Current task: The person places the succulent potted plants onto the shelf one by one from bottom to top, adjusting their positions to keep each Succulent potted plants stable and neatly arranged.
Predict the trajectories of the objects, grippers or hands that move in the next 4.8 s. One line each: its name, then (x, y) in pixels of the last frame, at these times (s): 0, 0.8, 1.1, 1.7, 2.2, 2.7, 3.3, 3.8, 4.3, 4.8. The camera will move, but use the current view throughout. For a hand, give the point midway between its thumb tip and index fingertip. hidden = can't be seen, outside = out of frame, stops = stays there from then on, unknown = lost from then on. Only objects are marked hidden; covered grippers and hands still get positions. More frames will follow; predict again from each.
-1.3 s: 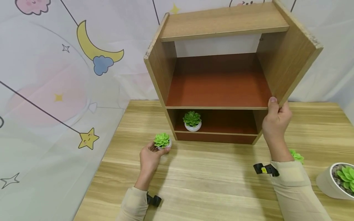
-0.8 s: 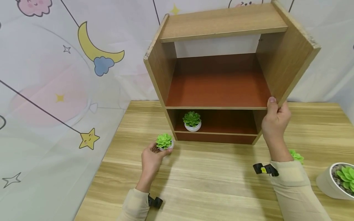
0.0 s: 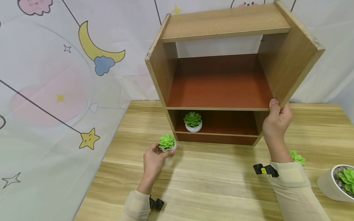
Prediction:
small green succulent in white pot: (168, 144) (171, 144) (172, 145) (173, 145) (175, 145) (178, 144) (182, 144) (186, 145) (190, 145) (196, 145)
left hand: (166, 145) (169, 146) (171, 146) (172, 147) (174, 147) (176, 146) (180, 146) (184, 146) (189, 147) (193, 148)

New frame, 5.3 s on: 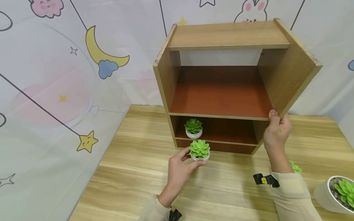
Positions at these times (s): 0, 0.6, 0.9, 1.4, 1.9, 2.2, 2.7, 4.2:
small green succulent in white pot: (200, 151) (204, 149) (206, 149) (209, 150) (213, 148) (215, 146) (217, 144) (226, 140)
left hand: (197, 153) (201, 151) (203, 151) (207, 152) (210, 149) (212, 147) (213, 145) (222, 142)

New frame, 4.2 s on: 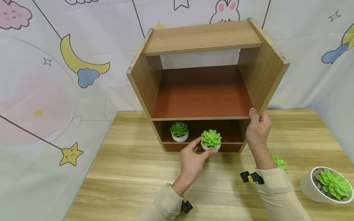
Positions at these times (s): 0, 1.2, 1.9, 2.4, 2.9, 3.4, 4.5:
small green succulent in white pot: (211, 141) (213, 135) (217, 132) (217, 130) (217, 129) (218, 129) (220, 129)
left hand: (207, 142) (210, 136) (213, 135) (214, 132) (213, 130) (215, 130) (216, 131)

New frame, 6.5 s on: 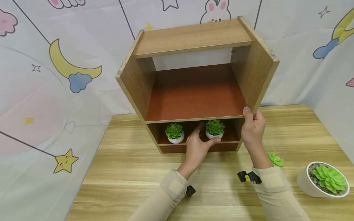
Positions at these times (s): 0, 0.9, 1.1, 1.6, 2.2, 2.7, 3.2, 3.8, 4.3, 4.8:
left hand: (209, 130) (204, 136) (203, 137) (202, 140) (200, 138) (192, 135) (176, 129) (165, 122) (154, 120) (140, 116)

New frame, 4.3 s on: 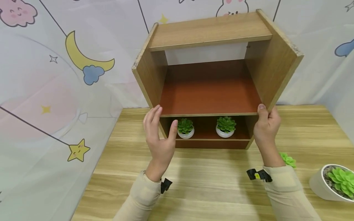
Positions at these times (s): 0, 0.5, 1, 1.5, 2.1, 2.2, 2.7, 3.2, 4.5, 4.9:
left hand: (167, 114) (153, 110) (153, 102) (156, 99) (158, 99) (158, 99) (158, 101) stops
right hand: (255, 106) (254, 107) (254, 108) (255, 108) (255, 108) (255, 108) (254, 108) (253, 108) (264, 106) (276, 111)

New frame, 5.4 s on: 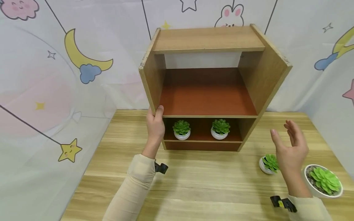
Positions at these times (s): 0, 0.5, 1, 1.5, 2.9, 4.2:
right hand: (275, 125) (279, 134) (278, 140) (275, 147) (270, 155) (267, 164)

